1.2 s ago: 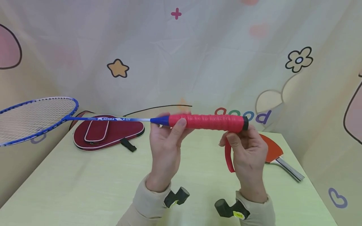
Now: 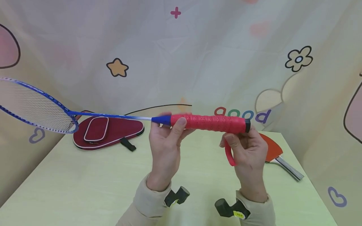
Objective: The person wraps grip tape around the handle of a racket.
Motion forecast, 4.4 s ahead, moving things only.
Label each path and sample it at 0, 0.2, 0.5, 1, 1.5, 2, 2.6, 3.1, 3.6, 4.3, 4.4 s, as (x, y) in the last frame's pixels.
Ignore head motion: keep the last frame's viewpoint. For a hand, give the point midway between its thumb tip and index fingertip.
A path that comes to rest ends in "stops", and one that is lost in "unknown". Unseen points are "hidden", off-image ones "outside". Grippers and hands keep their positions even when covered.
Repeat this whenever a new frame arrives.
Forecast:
blue badminton racket: (120, 117) (121, 118) (120, 118) (121, 116) (118, 115) (118, 114) (113, 115) (112, 115) (110, 116) (114, 115) (114, 114)
red grip tape: (214, 124) (215, 125) (213, 125) (217, 125) (216, 128) (215, 130) (213, 130) stops

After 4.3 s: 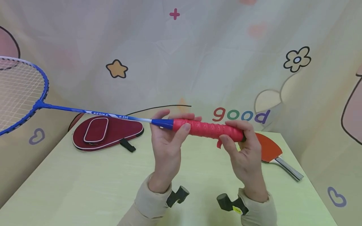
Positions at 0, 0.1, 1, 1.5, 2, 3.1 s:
blue badminton racket: (113, 116) (113, 114) (108, 113) (141, 125) (176, 170) (181, 185)
red grip tape: (210, 131) (210, 131) (206, 133) (217, 139) (242, 182) (248, 194)
left hand: (182, 117) (182, 118) (178, 119) (201, 132) (208, 192) (125, 142)
right hand: (224, 129) (223, 129) (216, 134) (213, 141) (239, 181) (256, 160)

